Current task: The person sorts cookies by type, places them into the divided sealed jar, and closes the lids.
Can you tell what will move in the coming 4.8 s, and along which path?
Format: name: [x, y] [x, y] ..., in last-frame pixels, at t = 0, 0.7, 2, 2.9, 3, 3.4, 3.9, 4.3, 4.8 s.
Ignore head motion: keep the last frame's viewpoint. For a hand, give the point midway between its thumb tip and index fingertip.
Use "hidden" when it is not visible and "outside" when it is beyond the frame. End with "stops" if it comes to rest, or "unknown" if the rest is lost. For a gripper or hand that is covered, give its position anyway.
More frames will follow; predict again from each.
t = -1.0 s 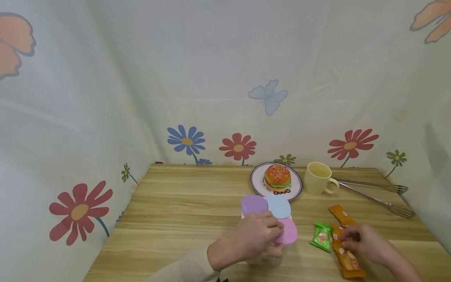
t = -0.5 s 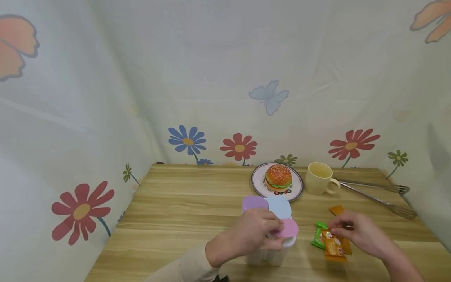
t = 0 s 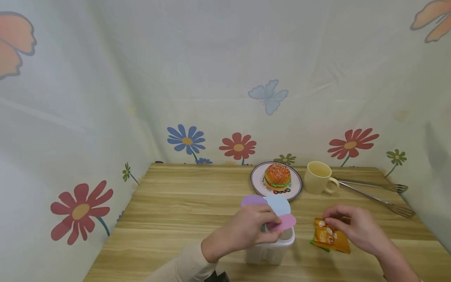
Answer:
pink jar lid: [284, 222] [282, 215] [277, 211] stops
orange cookie packet: [323, 233] [313, 225] [294, 219] [285, 223] [285, 225] [284, 226] stops
left hand: [275, 227] [271, 220] [267, 215] stops
right hand: [317, 218] [309, 211] [297, 210] [288, 214] [287, 214] [284, 217] [283, 220] stops

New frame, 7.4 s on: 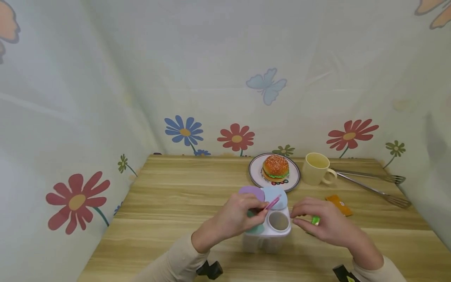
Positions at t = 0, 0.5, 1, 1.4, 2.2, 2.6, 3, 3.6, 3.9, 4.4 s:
right hand: [286, 219] [296, 205] [308, 197] [315, 194] [326, 195] [328, 198] [330, 200] stops

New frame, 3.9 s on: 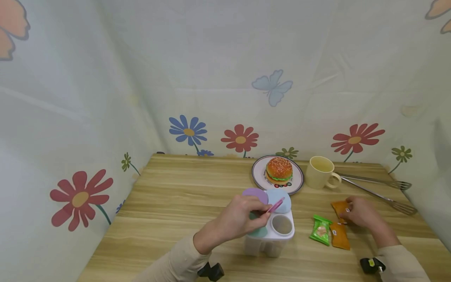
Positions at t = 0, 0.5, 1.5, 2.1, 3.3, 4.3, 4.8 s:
orange cookie packet: [341, 210] [340, 206] [336, 200] [329, 198] [316, 200] [309, 203] [303, 206]
right hand: [336, 206] [333, 207] [327, 200] [321, 197] [310, 197] [302, 200] [298, 204]

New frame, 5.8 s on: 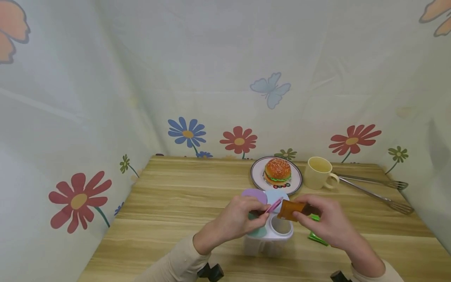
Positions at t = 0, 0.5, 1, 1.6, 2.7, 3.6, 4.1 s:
orange cookie packet: [291, 211] [289, 214] [283, 218] [281, 226] hidden hidden hidden
right hand: [286, 208] [282, 212] [278, 216] [279, 217] [277, 229] [285, 222] [292, 219]

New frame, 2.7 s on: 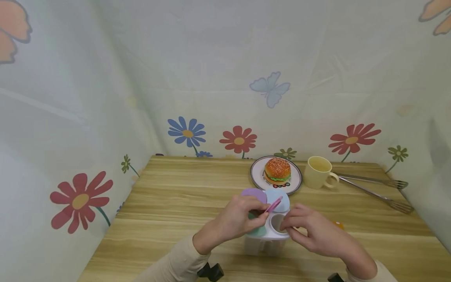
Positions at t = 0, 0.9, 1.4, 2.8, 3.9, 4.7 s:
right hand: [277, 228] [284, 222] [291, 218] [312, 216] [322, 222] [326, 226]

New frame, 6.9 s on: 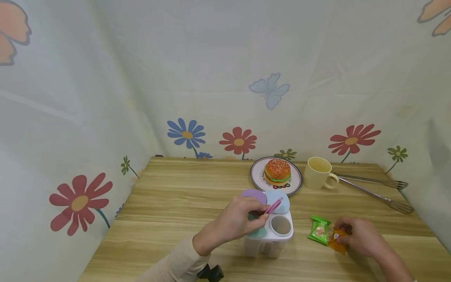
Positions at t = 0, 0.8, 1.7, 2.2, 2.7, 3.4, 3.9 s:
orange cookie packet: [339, 240] [334, 236] [328, 224] [321, 218] [316, 217] [311, 213] [308, 212]
right hand: [329, 233] [326, 228] [321, 215] [316, 211] [311, 210] [309, 209] [308, 208]

